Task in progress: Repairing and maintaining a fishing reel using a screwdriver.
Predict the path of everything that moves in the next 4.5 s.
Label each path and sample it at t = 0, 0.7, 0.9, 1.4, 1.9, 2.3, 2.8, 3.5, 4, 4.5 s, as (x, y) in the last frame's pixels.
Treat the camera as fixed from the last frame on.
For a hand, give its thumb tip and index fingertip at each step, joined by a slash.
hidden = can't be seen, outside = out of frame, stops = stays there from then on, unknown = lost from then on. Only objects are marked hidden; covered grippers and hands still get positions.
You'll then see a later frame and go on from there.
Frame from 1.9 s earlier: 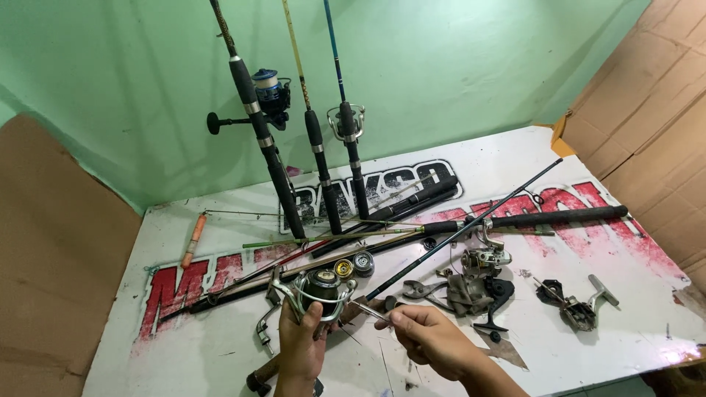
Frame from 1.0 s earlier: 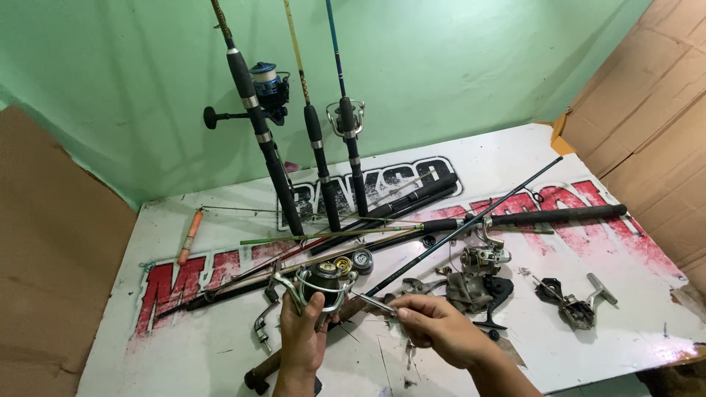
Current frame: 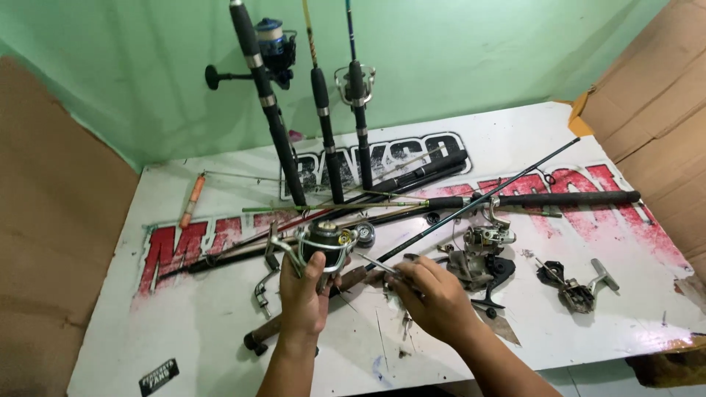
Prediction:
silver and black spinning reel: (321, 247) (331, 248) (332, 249) (331, 257) (332, 258) (335, 258) (333, 258) (331, 258) (334, 257) (319, 256)
thin metal screwdriver: (392, 272) (391, 278) (399, 276) (398, 283) (392, 283) (396, 283) (397, 280) (397, 282) (394, 284) (409, 267)
left hand: (319, 254)/(320, 238) (328, 258)/(320, 243) (328, 258)/(317, 243) (330, 263)/(320, 249) (330, 265)/(324, 248) (335, 266)/(323, 252) (332, 268)/(318, 251) (331, 270)/(315, 250) (335, 268)/(323, 252) (313, 262)/(308, 242)
right hand: (394, 282)/(398, 268) (400, 288)/(393, 293) (399, 284)/(400, 269) (394, 291)/(398, 276) (396, 289)/(392, 297) (394, 289)/(396, 288) (398, 286)/(399, 278) (396, 291)/(398, 277) (397, 289)/(390, 296) (414, 284)/(404, 261)

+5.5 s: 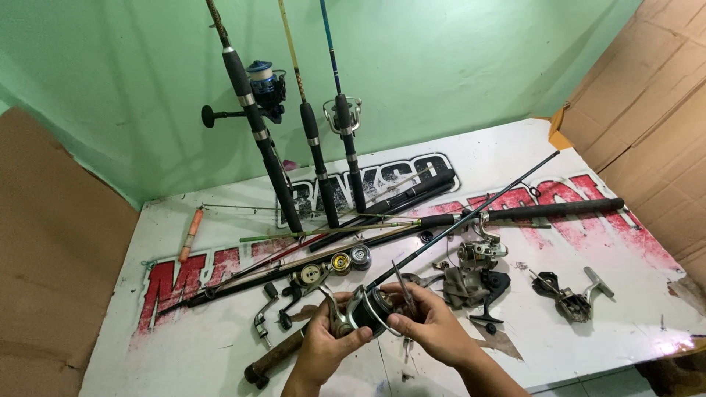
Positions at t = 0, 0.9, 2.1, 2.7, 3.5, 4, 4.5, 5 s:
silver and black spinning reel: (362, 312) (322, 273) (307, 267) (318, 276) (321, 287) stops
thin metal screwdriver: (406, 293) (393, 276) (378, 290) (381, 301) (382, 309) stops
left hand: (367, 330)/(354, 299) (315, 282)/(313, 273) (303, 271)/(304, 256) (314, 280)/(312, 264) (317, 293)/(311, 278) stops
right hand: (391, 317)/(382, 291) (395, 301)/(391, 273) (387, 299)/(381, 292) (387, 306)/(383, 304) (390, 311)/(389, 327) (392, 309)/(388, 320) (384, 321)/(385, 328) (387, 312)/(382, 330)

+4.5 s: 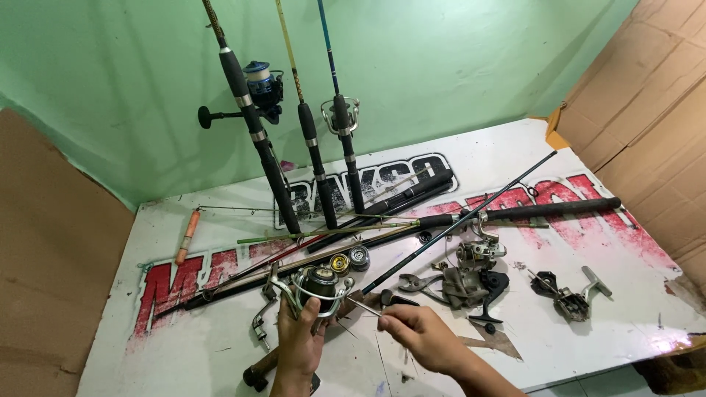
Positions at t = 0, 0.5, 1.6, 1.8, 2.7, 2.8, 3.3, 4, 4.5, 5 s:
silver and black spinning reel: (318, 291) (317, 291) (314, 291) (316, 291) (321, 293) (322, 293) (325, 291) (319, 300) (320, 323) (340, 340)
thin metal screwdriver: (378, 314) (378, 316) (380, 313) (378, 315) (385, 322) (383, 315) (384, 316) (374, 328) (405, 319) (393, 338)
left hand: (314, 298)/(311, 283) (315, 300)/(309, 284) (312, 300)/(305, 286) (313, 301)/(304, 285) (321, 308)/(308, 287) (321, 305)/(305, 287) (325, 302)/(312, 286) (319, 317)/(308, 295) (319, 337)/(305, 309) (342, 359)/(324, 316)
right hand: (384, 324)/(385, 331) (386, 316)/(382, 334) (382, 322)/(384, 314) (384, 320)/(381, 328) (382, 331)/(384, 326) (384, 326)/(386, 316) (381, 324)/(382, 322) (380, 329)/(376, 347) (388, 341)/(385, 316) (375, 343)/(376, 332)

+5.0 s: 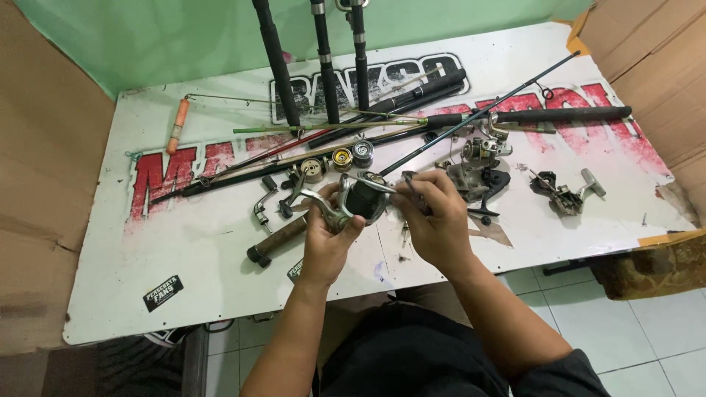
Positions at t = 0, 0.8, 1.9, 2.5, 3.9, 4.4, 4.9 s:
silver and black spinning reel: (360, 200) (361, 183) (371, 186) (359, 174) (373, 174) (360, 183) (357, 178)
thin metal screwdriver: (414, 193) (408, 164) (401, 158) (386, 168) (401, 185) (429, 176) (420, 171)
left hand: (360, 216)/(341, 185) (332, 170)/(352, 168) (332, 186)/(362, 173) (346, 186)/(343, 168) (360, 192)/(343, 163) (350, 200)/(352, 186) (351, 201)/(357, 184)
right hand: (395, 198)/(398, 188) (396, 172)/(392, 159) (396, 162)/(386, 152) (370, 194)/(381, 154) (375, 195)/(386, 168) (402, 173)/(403, 167) (401, 169)/(413, 149)

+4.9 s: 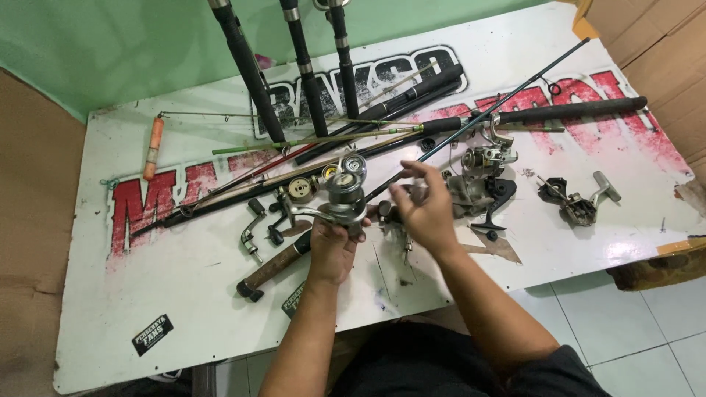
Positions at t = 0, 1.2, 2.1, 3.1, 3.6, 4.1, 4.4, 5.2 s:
silver and black spinning reel: (344, 200) (343, 205) (333, 204) (353, 198) (342, 201) (351, 197) (355, 198) (347, 184)
thin metal screwdriver: (414, 189) (399, 197) (424, 186) (382, 172) (374, 179) (381, 175) (388, 177) (388, 197)
left hand: (339, 229)/(345, 204) (346, 227)/(348, 209) (325, 219)/(343, 199) (351, 214)/(348, 183) (323, 212)/(350, 164) (329, 207)/(355, 163) (339, 207)/(361, 166) (341, 203)/(341, 153)
right hand: (393, 187)/(405, 163) (378, 218)/(380, 185) (425, 202)/(425, 179) (376, 178)/(374, 164) (375, 184)/(361, 176) (383, 183)/(367, 174) (388, 187)/(379, 178) (363, 209)/(375, 178)

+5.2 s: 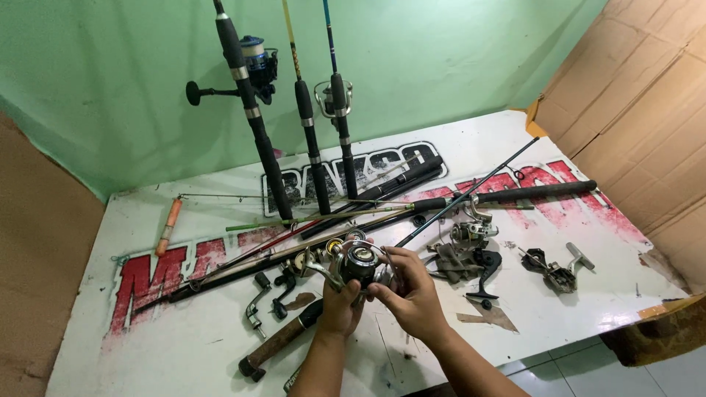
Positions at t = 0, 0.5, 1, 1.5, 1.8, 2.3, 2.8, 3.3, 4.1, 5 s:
silver and black spinning reel: (359, 266) (354, 266) (353, 271) (360, 271) (355, 268) (342, 261) (345, 267) (363, 276) (361, 270) (346, 268)
thin metal screwdriver: (396, 277) (394, 280) (395, 286) (400, 282) (407, 275) (432, 256) (420, 266) hidden hidden hidden
left hand: (356, 282)/(351, 238) (355, 283)/(347, 237) (351, 288)/(346, 242) (361, 292)/(359, 243) (360, 285)/(350, 242) (343, 282)/(347, 254) (340, 285)/(349, 257) (356, 296)/(352, 255) (356, 289)/(348, 258) (339, 286)/(342, 260)
right hand: (373, 288)/(383, 259) (365, 290)/(378, 265) (365, 295)/(378, 267) (372, 298)/(385, 268) (393, 281)/(395, 259) (438, 276)/(433, 251) (424, 289)/(418, 272) (407, 270)/(396, 256) (403, 271)/(402, 256) (400, 274)/(396, 274)

